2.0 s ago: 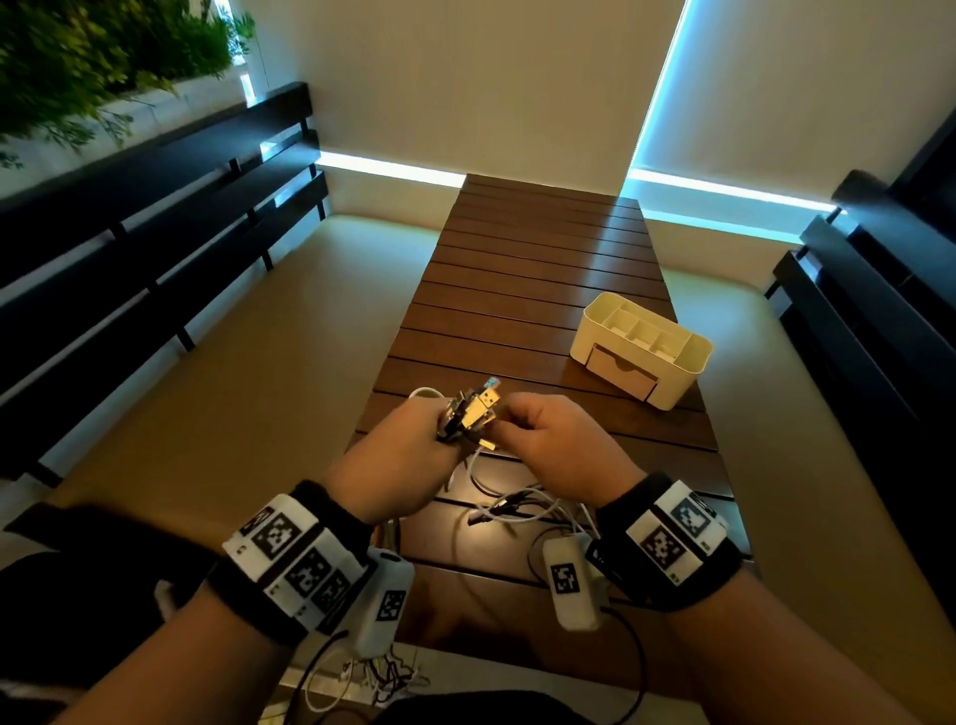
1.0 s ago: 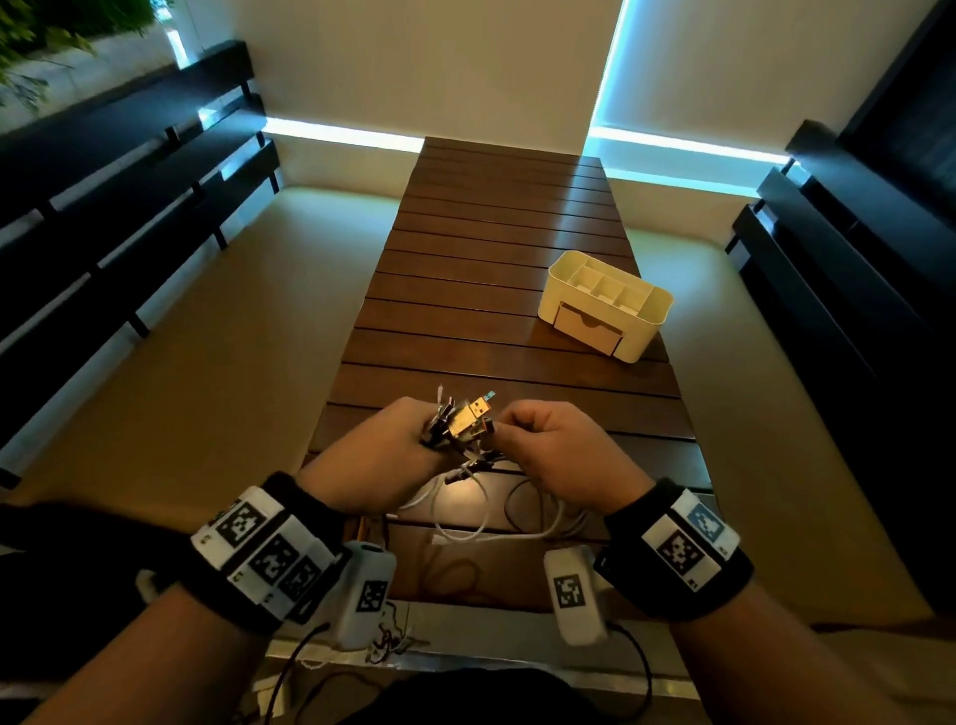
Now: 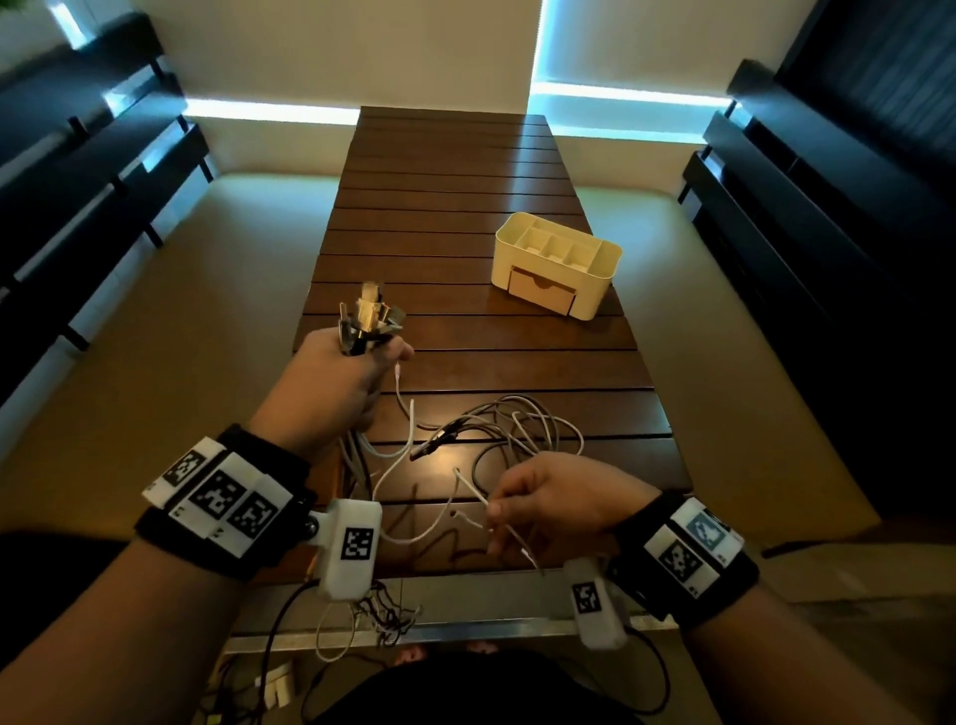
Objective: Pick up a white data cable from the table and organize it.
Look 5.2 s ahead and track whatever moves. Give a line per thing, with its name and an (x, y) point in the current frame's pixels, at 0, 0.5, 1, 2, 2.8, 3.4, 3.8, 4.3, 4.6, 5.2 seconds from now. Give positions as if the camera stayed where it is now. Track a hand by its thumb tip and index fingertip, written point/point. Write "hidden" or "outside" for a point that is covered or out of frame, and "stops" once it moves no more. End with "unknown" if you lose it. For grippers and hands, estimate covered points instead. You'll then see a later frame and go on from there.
bundle of data cables: (366, 326) (415, 304) (437, 311) (346, 302) (287, 342) (286, 339) (319, 323) (334, 332) (318, 330) (268, 321)
white data cable: (426, 526) (518, 501) (515, 516) (459, 527) (395, 537) (381, 516) (395, 508) (397, 522) (393, 528) (394, 550)
black data cable: (485, 423) (485, 423) (485, 423) (485, 423) (485, 423) (423, 406) (396, 318) (244, 297) (200, 325) (173, 343)
left hand: (395, 338)/(410, 358) (445, 319)/(454, 336) (471, 324)/(483, 341) (383, 303)/(397, 317) (324, 324)/(335, 362) (322, 327)/(331, 362) (357, 313)/(351, 348) (372, 324)/(394, 359) (362, 328)/(375, 357) (298, 304)/(327, 331)
right hand: (486, 504)/(485, 526) (537, 570)/(543, 578) (469, 469)/(457, 429) (456, 488)/(464, 410) (456, 398)/(447, 402) (461, 401)/(469, 402) (440, 338)/(429, 356) (384, 353)/(375, 372) (372, 367)/(378, 391) (374, 378)/(373, 389)

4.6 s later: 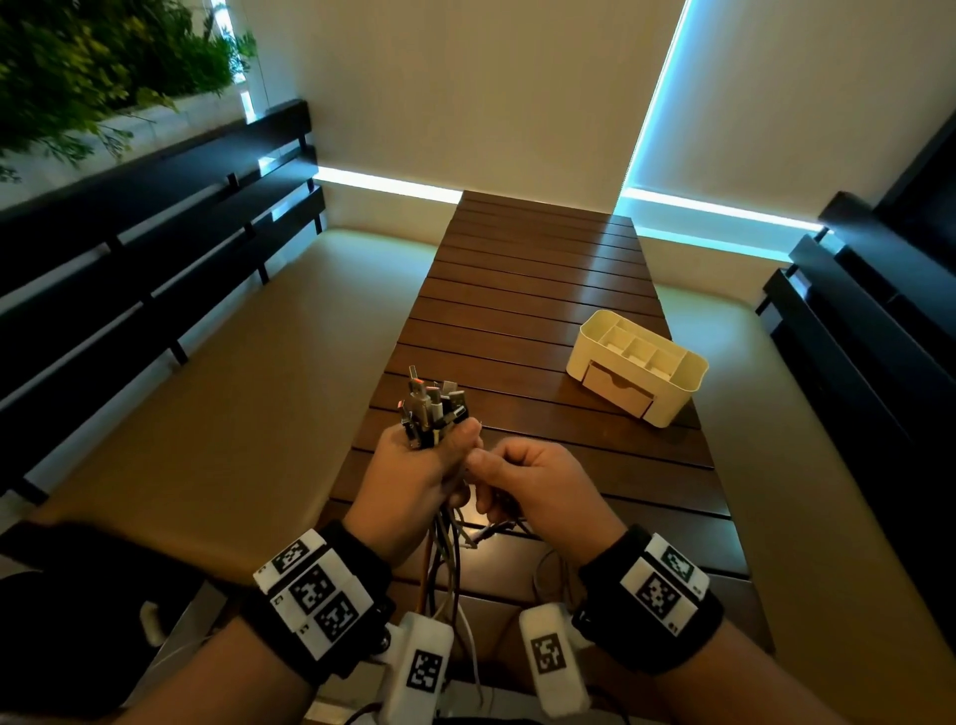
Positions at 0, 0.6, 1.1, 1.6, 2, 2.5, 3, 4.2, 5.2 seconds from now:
bundle of data cables: (430, 414) (387, 398) (397, 391) (402, 399) (489, 434) (435, 412) (415, 384) (483, 420) (473, 424)
white data cable: (469, 640) (465, 664) (446, 637) (441, 634) (460, 621) (442, 614) (454, 608) (452, 629) (436, 633)
black data cable: (485, 508) (468, 468) (481, 475) (500, 438) (531, 445) (509, 430) (508, 412) (491, 483) (492, 511)
left hand: (472, 421)/(476, 449) (416, 386)/(438, 417) (446, 402)/(425, 421) (437, 423)/(434, 437) (506, 460)/(491, 474) (439, 439)/(447, 435) (445, 408)/(453, 407) (496, 436)/(500, 445) (494, 437)/(489, 458)
right hand: (471, 458)/(472, 483) (468, 467)/(465, 478) (495, 470)/(491, 475) (531, 454)/(523, 458) (509, 446)/(506, 454) (537, 435)/(529, 441) (540, 427)/(533, 435) (509, 423)/(498, 416) (508, 426)/(495, 424)

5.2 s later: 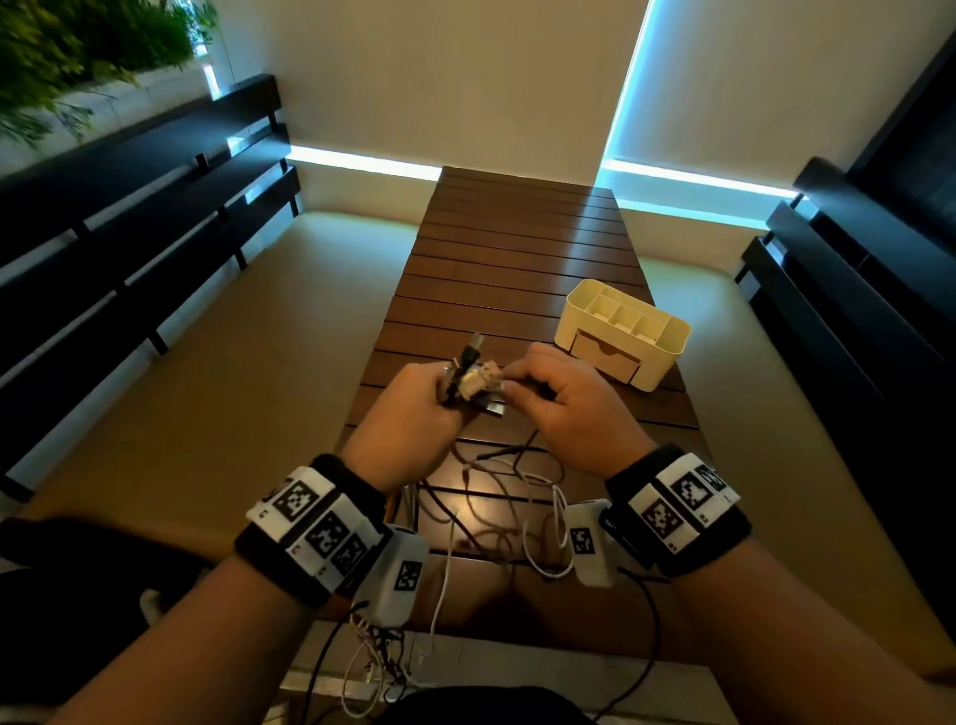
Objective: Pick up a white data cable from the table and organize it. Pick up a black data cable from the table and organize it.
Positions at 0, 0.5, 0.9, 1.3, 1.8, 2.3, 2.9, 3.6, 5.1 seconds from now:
bundle of data cables: (469, 384) (381, 352) (460, 377) (465, 372) (433, 349) (429, 343) (437, 347) (417, 342) (409, 345)
black data cable: (490, 471) (484, 357) (504, 379) (497, 406) (478, 384) (496, 431) (497, 496) (425, 497) (435, 530)
left hand: (490, 397)/(487, 416) (417, 360)/(422, 381) (477, 391)/(490, 389) (473, 392)/(478, 405) (449, 368)/(449, 384) (457, 362)/(464, 378) (462, 363)/(455, 372) (447, 354)/(461, 367) (440, 354)/(456, 368)
right hand: (503, 386)/(490, 385) (538, 369)/(534, 376) (511, 375)/(496, 365) (497, 383)/(481, 374) (500, 418)/(495, 399) (493, 389)/(481, 404) (502, 515)/(502, 525) (429, 521)/(416, 462) (454, 528)/(450, 480)

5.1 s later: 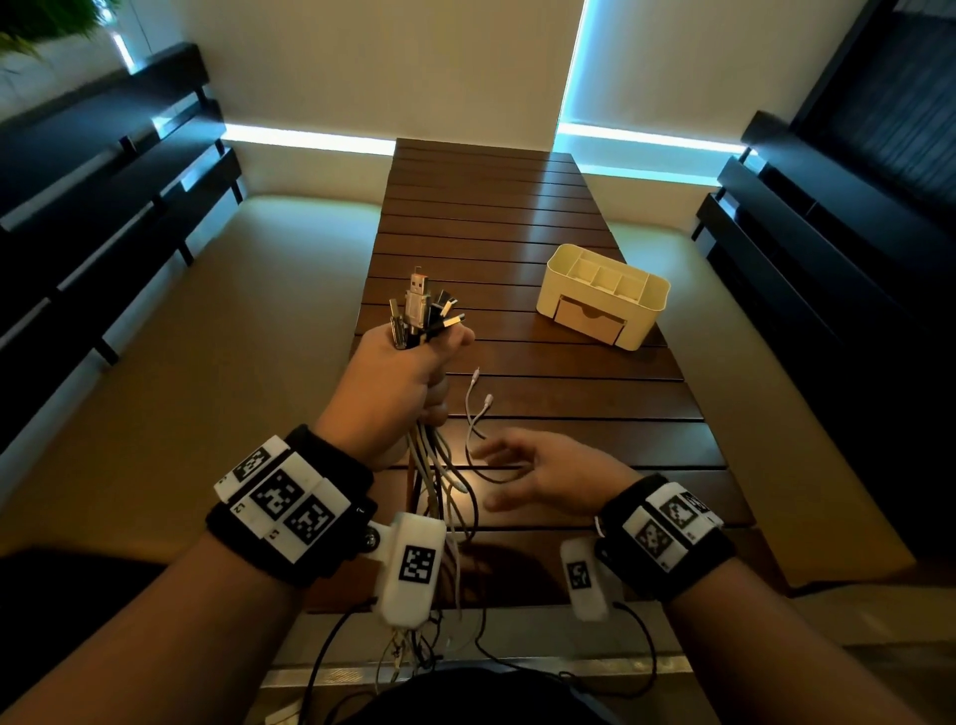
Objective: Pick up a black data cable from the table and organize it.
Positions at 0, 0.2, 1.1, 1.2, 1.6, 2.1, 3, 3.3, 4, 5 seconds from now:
bundle of data cables: (420, 320) (426, 320) (412, 357) (407, 353) (418, 348) (428, 336) (425, 331) (423, 332) (421, 334) (459, 362)
black data cable: (471, 505) (476, 565) (505, 519) (493, 501) (499, 511) (503, 496) (496, 482) (497, 483) hidden hidden
white data cable: (474, 433) (474, 433) (474, 433) (474, 433) (474, 433) (474, 433) (506, 385) (508, 387) (529, 339) (651, 410)
left hand: (454, 326)/(471, 339) (460, 325)/(475, 336) (443, 344)/(451, 380) (436, 342)/(445, 378) (446, 338)/(451, 371) (457, 327)/(460, 356) (453, 321)/(456, 353) (453, 323)/(455, 353) (450, 326)/(460, 354) (508, 381)/(493, 375)
right hand: (481, 501)/(468, 455) (440, 511)/(425, 446) (450, 491)/(438, 478) (467, 470)/(457, 465) (508, 476)/(510, 479) (530, 424)/(529, 419) (497, 446)/(501, 443) (496, 443)/(506, 449) (489, 420)/(496, 422) (472, 422)/(460, 408)

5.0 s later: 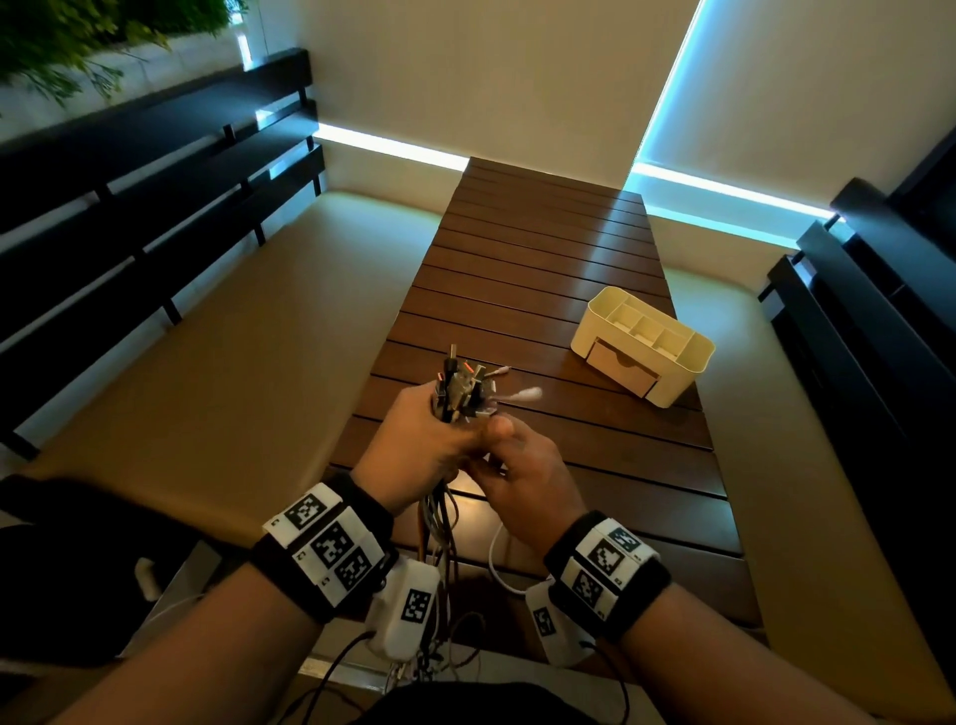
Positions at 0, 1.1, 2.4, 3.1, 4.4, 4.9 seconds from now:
bundle of data cables: (462, 393) (369, 345) (455, 419) (448, 407) (401, 371) (413, 362)
white data cable: (494, 553) (518, 482) (522, 524) (486, 509) (512, 402) (502, 409)
left hand: (506, 422)/(495, 412) (411, 329)/(412, 376) (478, 439)/(465, 465) (469, 418)/(469, 430) (428, 388)/(437, 382) (434, 390)/(438, 390)
right hand: (467, 454)/(459, 437) (494, 486)/(499, 501) (475, 432)/(475, 433) (481, 460)/(488, 466) (522, 395)/(516, 401) (511, 413)/(503, 421)

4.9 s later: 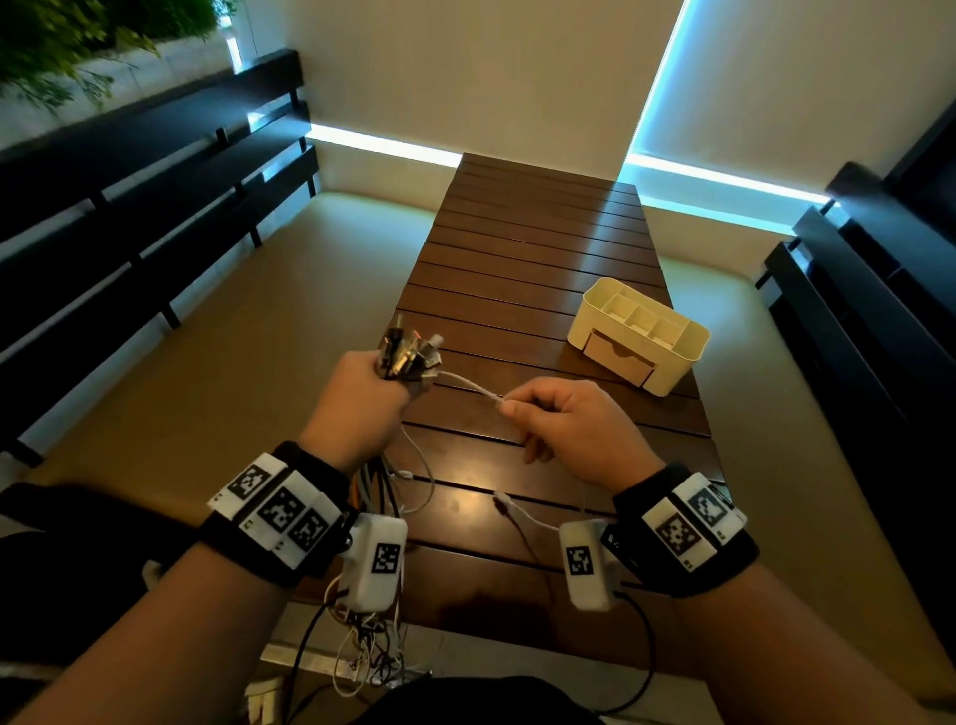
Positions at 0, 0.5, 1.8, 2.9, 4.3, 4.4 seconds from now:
bundle of data cables: (406, 356) (416, 353) (498, 320) (461, 278) (521, 328) (523, 327)
white data cable: (475, 386) (488, 432) hidden hidden hidden hidden
left hand: (429, 383)/(433, 383) (442, 373)/(451, 362) (512, 350)/(535, 346) (523, 290)/(511, 295) (560, 355)/(547, 371) (567, 354)/(555, 368)
right hand: (505, 403)/(497, 412) (512, 475)/(513, 491) (474, 313)/(455, 281) (471, 379)/(470, 389) (533, 255)/(482, 293) (548, 247)/(486, 284)

